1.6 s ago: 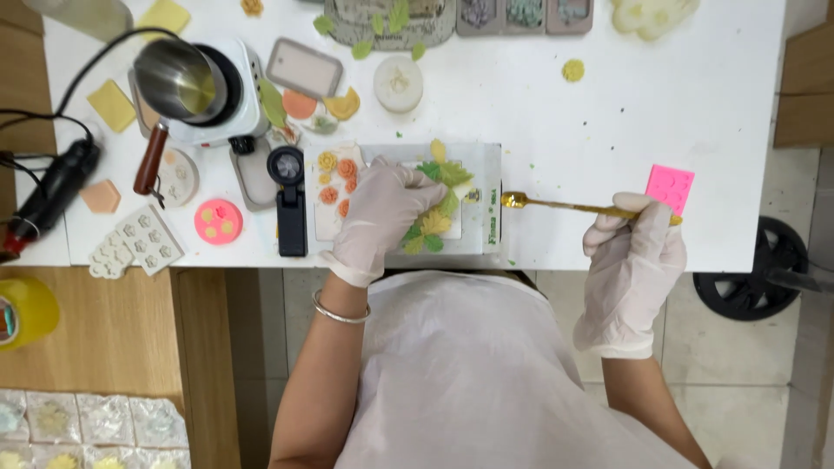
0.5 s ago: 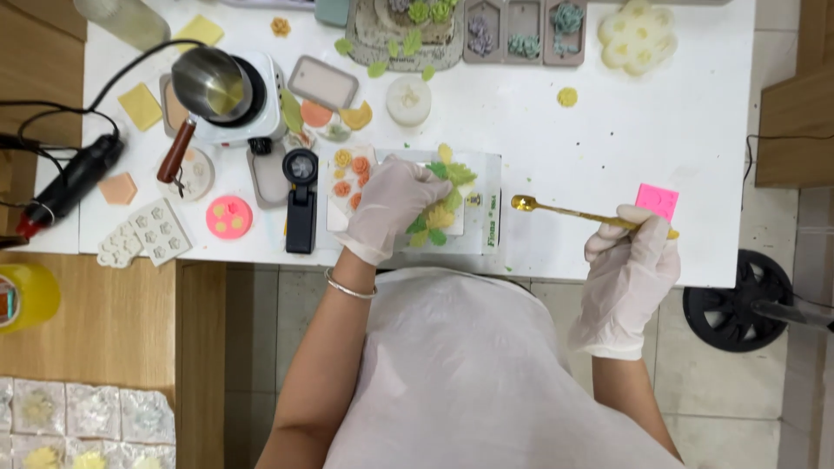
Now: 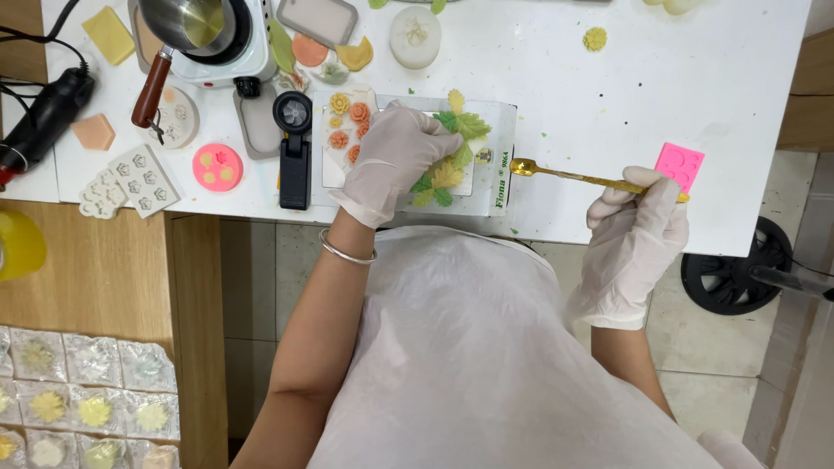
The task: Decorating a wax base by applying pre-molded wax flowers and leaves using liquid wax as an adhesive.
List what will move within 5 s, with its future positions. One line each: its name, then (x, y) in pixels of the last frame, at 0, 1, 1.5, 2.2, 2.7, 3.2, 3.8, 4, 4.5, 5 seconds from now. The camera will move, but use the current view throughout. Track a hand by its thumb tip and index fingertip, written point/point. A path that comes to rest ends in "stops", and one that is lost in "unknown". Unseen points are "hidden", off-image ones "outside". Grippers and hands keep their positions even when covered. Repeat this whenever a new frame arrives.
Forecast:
long gold spoon: (599, 181) (600, 178) (604, 172) (574, 252) (608, 223) (633, 188) (656, 183) stops
yellow wax leaf: hidden (411, 147) (411, 147) (415, 136) (409, 104) (414, 147) (415, 157) (418, 159) stops
left hand: (459, 141)/(445, 146) (419, 129)/(406, 145) (324, 135)/(310, 118) (416, 151)/(415, 129) (405, 114)/(401, 113) (411, 139)/(400, 159) (405, 138)/(404, 153) (407, 139)/(404, 158) (409, 139)/(409, 157) (411, 138)/(410, 152)
right hand: (675, 184)/(636, 176) (680, 181)/(638, 175) (680, 175)/(639, 178) (633, 299)/(596, 283) (674, 269)/(631, 252) (711, 219)/(673, 213) (735, 221)/(694, 212) (733, 222)/(696, 211) (735, 224)/(695, 212) (732, 214)/(695, 207)

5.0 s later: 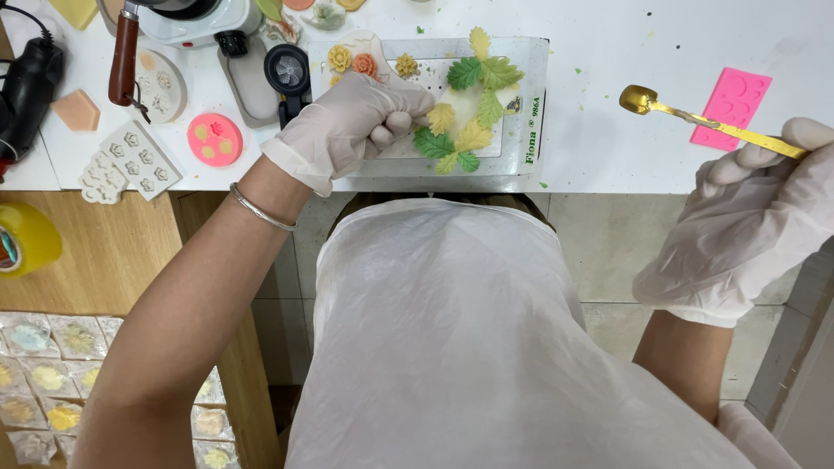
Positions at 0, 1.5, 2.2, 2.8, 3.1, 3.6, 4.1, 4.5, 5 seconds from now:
long gold spoon: (723, 128) (626, 32) outside outside outside outside outside (604, 4) (609, 14)
yellow wax leaf: (440, 117) (269, 176) (190, 72) (190, 81) (173, 79) (211, 91) (472, 111) (482, 110) (491, 114)
left hand: (426, 97)/(425, 114) (261, 175)/(270, 181) (198, 86)/(196, 83) (202, 98)/(191, 92) (187, 97)/(173, 86) (214, 98)/(210, 88) (456, 104)/(452, 88) (473, 103)/(460, 96) (480, 101)/(468, 91)
right hand: (825, 168)/(776, 161) (745, 52)/(682, 59) outside outside outside outside outside outside outside

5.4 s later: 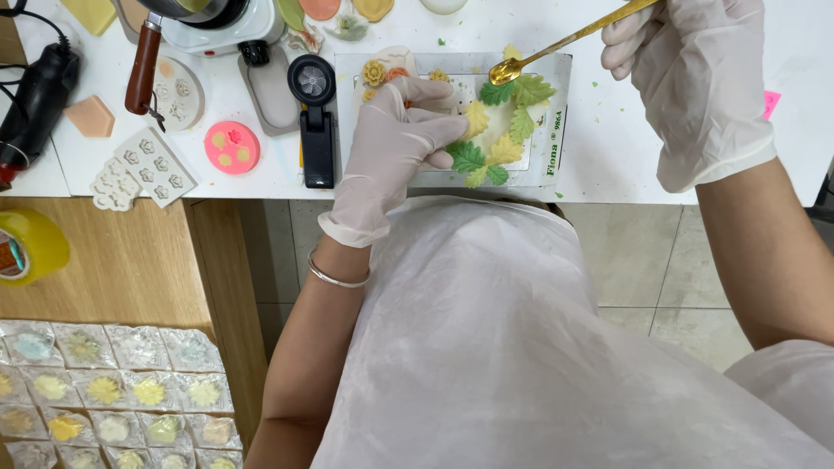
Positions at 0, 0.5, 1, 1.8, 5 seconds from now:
long gold spoon: (586, 31) (585, 30) (572, 34) (569, 40) hidden
left hand: (460, 121)/(445, 93) (465, 122)/(447, 94) (465, 123)/(452, 104) (464, 120)/(448, 104) (452, 131)/(436, 111)
right hand: outside/(642, 16) outside/(635, 16) outside/(615, 20) outside/(614, 29) unknown

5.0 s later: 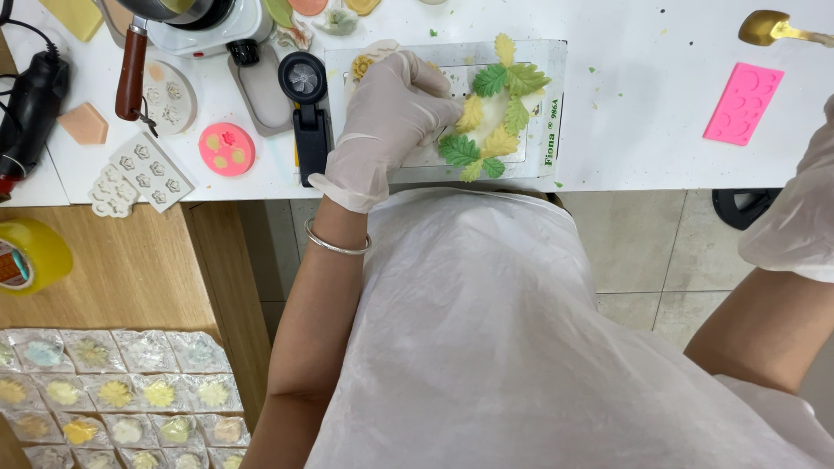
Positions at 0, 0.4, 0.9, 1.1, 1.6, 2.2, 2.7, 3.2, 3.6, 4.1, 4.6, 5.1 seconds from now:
long gold spoon: hidden (815, 46) (814, 53) (794, 55) (693, 63) (678, 61) (654, 56) outside outside outside outside outside
yellow wax leaf: (470, 112) (469, 116) (468, 121) (469, 120) (471, 117) (472, 117) (470, 119) (482, 99) stops
small steel pot with wooden handle: (159, 5) (159, 5) (159, 5) (159, 5) (159, 5) (159, 5) outside outside outside outside stops
left hand: (457, 112)/(440, 92) (462, 111)/(441, 98) (469, 116)/(440, 100) (468, 115)/(440, 99) (470, 114)/(442, 96) (470, 113)/(440, 94) (468, 112)/(434, 97) (206, 44)/(179, 32) (133, 52)/(157, 70) (124, 45)/(155, 67) (132, 42)/(160, 65) (134, 41)/(163, 65)

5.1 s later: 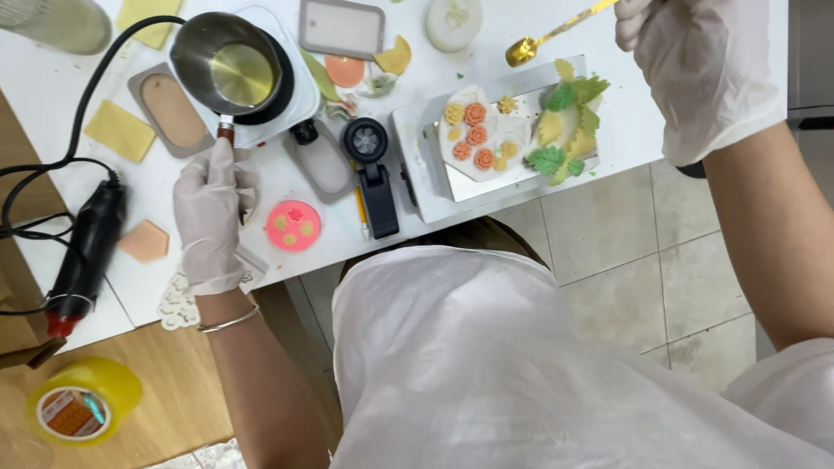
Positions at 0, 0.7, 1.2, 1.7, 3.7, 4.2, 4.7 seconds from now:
long gold spoon: (581, 17) (642, 54) (629, 89) (696, 52) (258, 58) stops
left hand: (222, 143)/(242, 159) (156, 194)/(162, 196) (159, 201)/(158, 199) (158, 214)/(150, 205) (460, 169)/(447, 123) (482, 103)/(495, 59) (474, 106)/(478, 62)
right hand: outside/(645, 14) (739, 28)/(690, 52) (716, 77)/(689, 76) (821, 54)/(758, 58) unknown

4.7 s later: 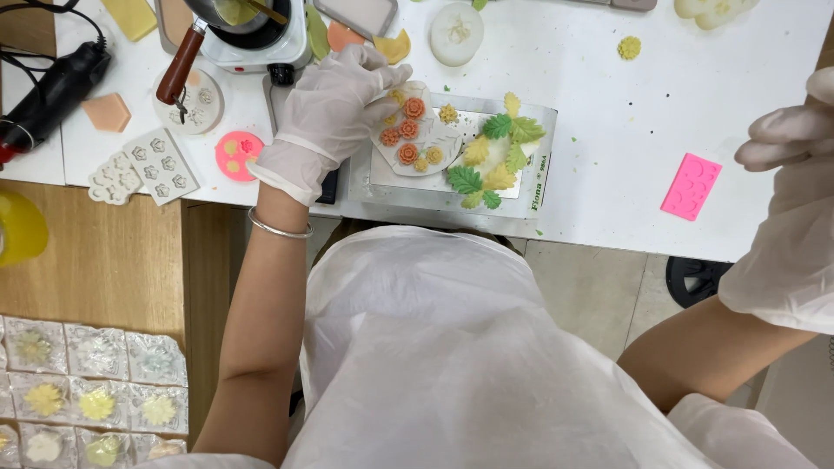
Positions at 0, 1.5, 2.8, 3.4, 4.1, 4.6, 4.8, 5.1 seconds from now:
orange wax rose: (413, 108) (437, 79) (592, 158) (578, 149) (596, 104) (566, 99) (550, 132) (545, 131)
left hand: (393, 108)/(405, 68) (438, 83)/(448, 58) (502, 164)/(505, 141) (492, 177)/(496, 160) (512, 133)/(512, 116) (544, 88)/(542, 71) (532, 109)/(539, 87) (531, 133)/(529, 106)
right hand: outside/(802, 127) (673, 171)/(659, 165) (598, 161)/(612, 146) (590, 148)/(601, 147) (614, 96)/(616, 76) (575, 94)/(565, 84) (558, 123)/(551, 110) (560, 124)/(548, 110)

